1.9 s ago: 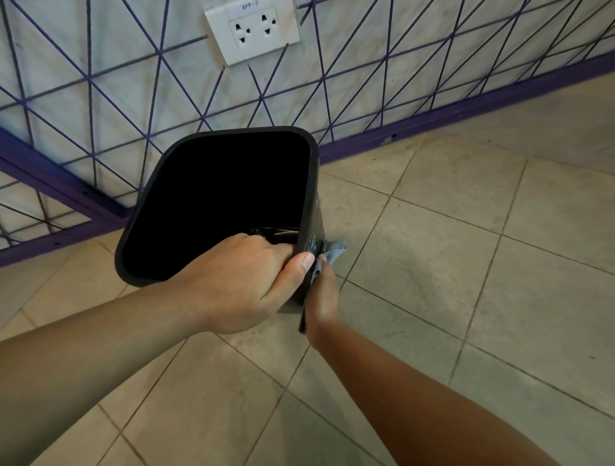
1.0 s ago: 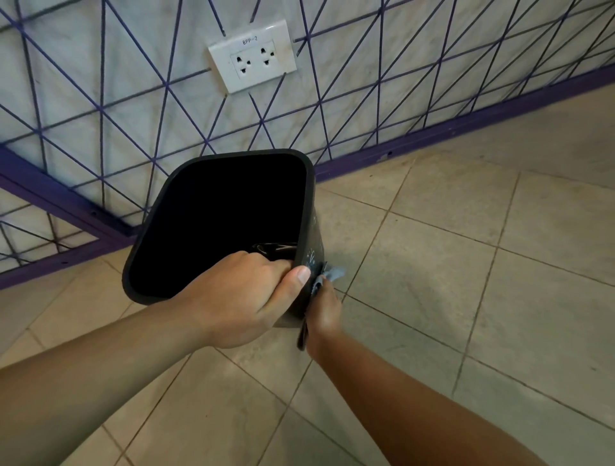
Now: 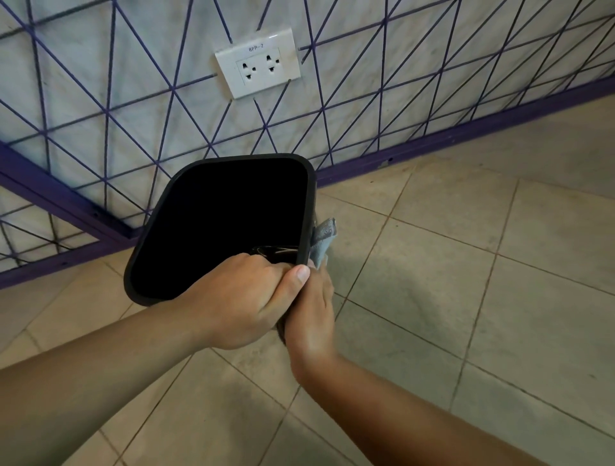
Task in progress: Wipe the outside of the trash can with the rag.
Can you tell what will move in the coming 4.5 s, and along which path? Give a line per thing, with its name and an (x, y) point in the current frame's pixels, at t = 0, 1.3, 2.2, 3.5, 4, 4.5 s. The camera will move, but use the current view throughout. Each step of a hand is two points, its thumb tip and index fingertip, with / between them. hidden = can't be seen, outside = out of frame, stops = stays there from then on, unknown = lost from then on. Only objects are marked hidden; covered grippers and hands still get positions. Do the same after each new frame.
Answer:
black trash can: (230, 233) (226, 232) (226, 233) (219, 233) (218, 230) (217, 228)
blue-gray rag: (322, 244) (317, 239) (316, 251) (313, 250) (315, 232) (313, 242)
left hand: (308, 261)/(306, 297) (301, 257)/(300, 308) (300, 256)/(293, 302) (296, 253)/(306, 304) (294, 248)/(308, 280) (293, 247)/(291, 293)
right hand: (305, 252)/(294, 249) (307, 241)/(309, 231) (311, 255)/(313, 244) (298, 254)/(296, 253) (297, 237)/(295, 235) (295, 249)/(294, 244)

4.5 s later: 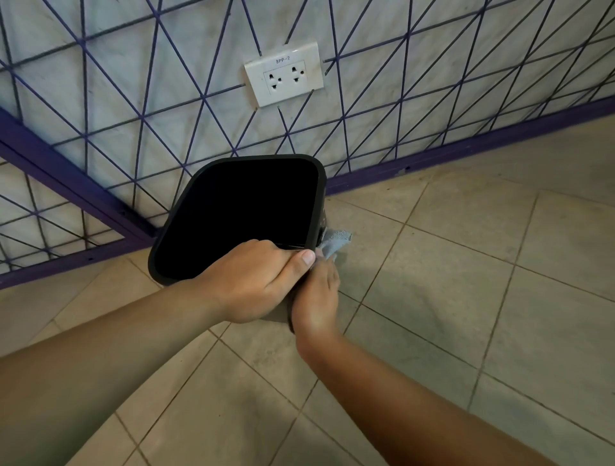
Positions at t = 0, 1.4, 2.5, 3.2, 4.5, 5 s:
black trash can: (245, 227) (243, 224) (262, 235) (258, 231) (245, 238) (246, 237)
blue-gray rag: (332, 245) (333, 248) (349, 221) (348, 222) (339, 219) (341, 216)
left hand: (316, 248)/(313, 291) (316, 246)/(319, 293) (319, 282)/(308, 288) (312, 277)/(295, 297) (309, 268)/(297, 290) (308, 270)/(301, 284)
right hand: (314, 251)/(313, 247) (318, 248)/(310, 245) (349, 216)/(342, 193) (348, 219)/(335, 212) (338, 221)/(328, 214) (332, 224)/(334, 207)

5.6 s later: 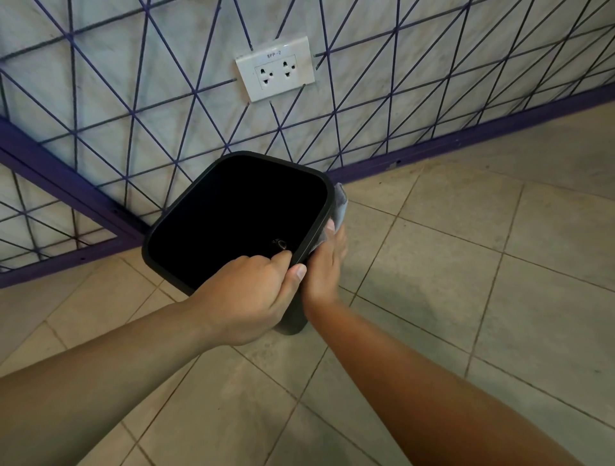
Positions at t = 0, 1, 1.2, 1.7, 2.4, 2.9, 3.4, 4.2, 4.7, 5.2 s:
blue-gray rag: (336, 211) (341, 226) (337, 210) (339, 218) (341, 218) (342, 242) (342, 243) (341, 247) (342, 247) (340, 254)
right hand: (328, 212)/(323, 205) (331, 229)/(332, 212) (334, 210)/(329, 210) (330, 222)/(322, 217) (329, 217)/(325, 222) (341, 248)/(329, 253) (330, 250)/(321, 251) (338, 249)/(324, 252) (329, 253)/(320, 252) (336, 253)/(330, 257)

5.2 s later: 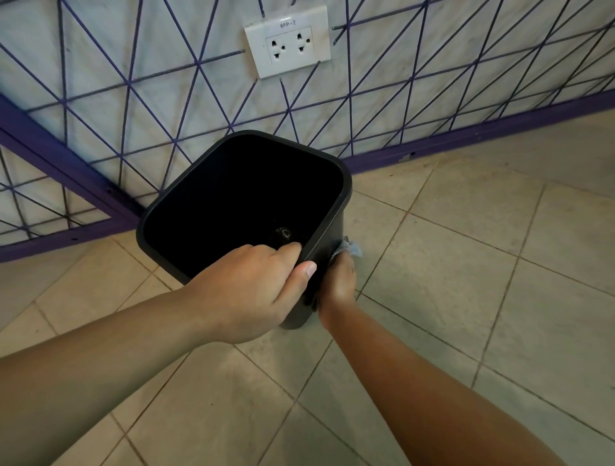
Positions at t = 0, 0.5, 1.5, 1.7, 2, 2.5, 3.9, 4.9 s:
black trash can: (249, 217) (250, 217) (251, 215) (249, 216) (248, 215) (248, 217) (252, 214) (261, 210)
blue-gray rag: (347, 249) (350, 242) (350, 244) (349, 243) (349, 236) (349, 241) (352, 239) (377, 256)
left hand: (316, 260)/(292, 284) (318, 261)/(295, 285) (317, 258)/(295, 285) (317, 257)/(298, 284) (316, 258)/(298, 284) (315, 258)/(294, 283) (315, 257)/(291, 283) (280, 260)/(308, 219)
right hand: (343, 248)/(335, 251) (339, 241)/(327, 244) (341, 244)/(326, 247) (335, 240)/(323, 243) (337, 231)/(324, 239) (344, 245)/(332, 248) (338, 238)/(323, 242) (364, 250)/(373, 242)

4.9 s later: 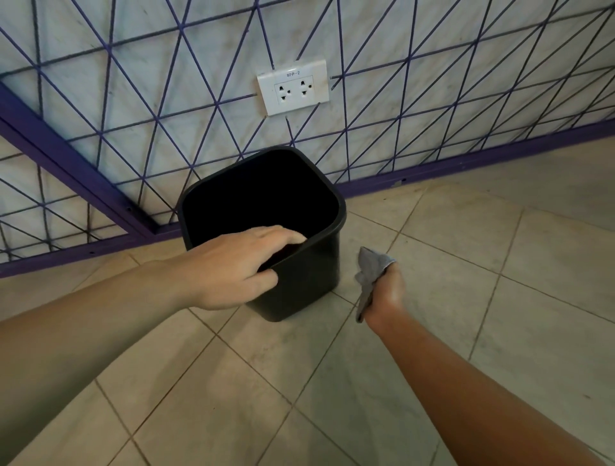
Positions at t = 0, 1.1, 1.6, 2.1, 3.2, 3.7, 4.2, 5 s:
black trash can: (267, 227) (265, 238) (274, 225) stops
blue-gray rag: (370, 272) (362, 282) (345, 279) (348, 279) (347, 284) (348, 282) (345, 284) (341, 288)
left hand: (282, 270)/(306, 236) (346, 243)/(329, 248) (340, 248)/(320, 255) (345, 249)/(326, 259) (341, 239)/(321, 275) stops
right hand: (358, 266)/(366, 258) (352, 279)/(366, 259) (333, 275)/(328, 269) (342, 275)/(340, 269) (340, 277)/(342, 276) (344, 275)/(349, 269) (342, 277)/(346, 267) (336, 280)/(339, 272)

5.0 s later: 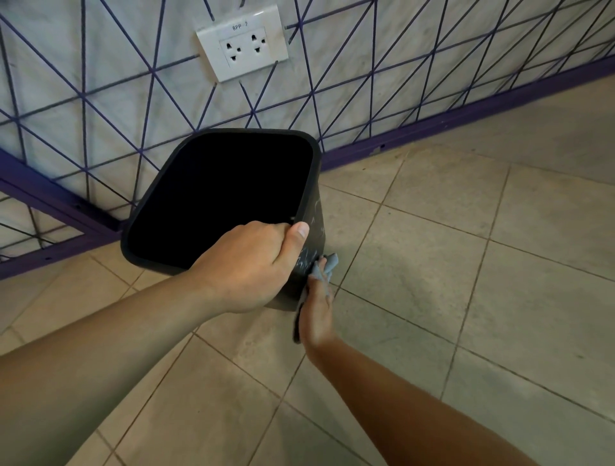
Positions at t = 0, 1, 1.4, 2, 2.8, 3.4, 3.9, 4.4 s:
black trash can: (232, 210) (224, 212) (221, 213) (219, 212) (218, 210) (219, 206) (224, 203) (225, 201)
blue-gray rag: (322, 272) (328, 251) (323, 241) (316, 242) (322, 235) (320, 234) (321, 230) (316, 234)
left hand: (305, 220)/(288, 265) (303, 213)/(289, 262) (302, 213)/(292, 262) (301, 209)/(298, 260) (302, 206)/(318, 254) (303, 202)/(321, 243) stops
right hand: (315, 264)/(319, 254) (311, 244)/(300, 245) (301, 240)/(288, 240) (298, 229)/(295, 224) (307, 225)/(294, 221) (304, 226)/(297, 219) (301, 225)/(292, 220) (294, 217)/(293, 214)

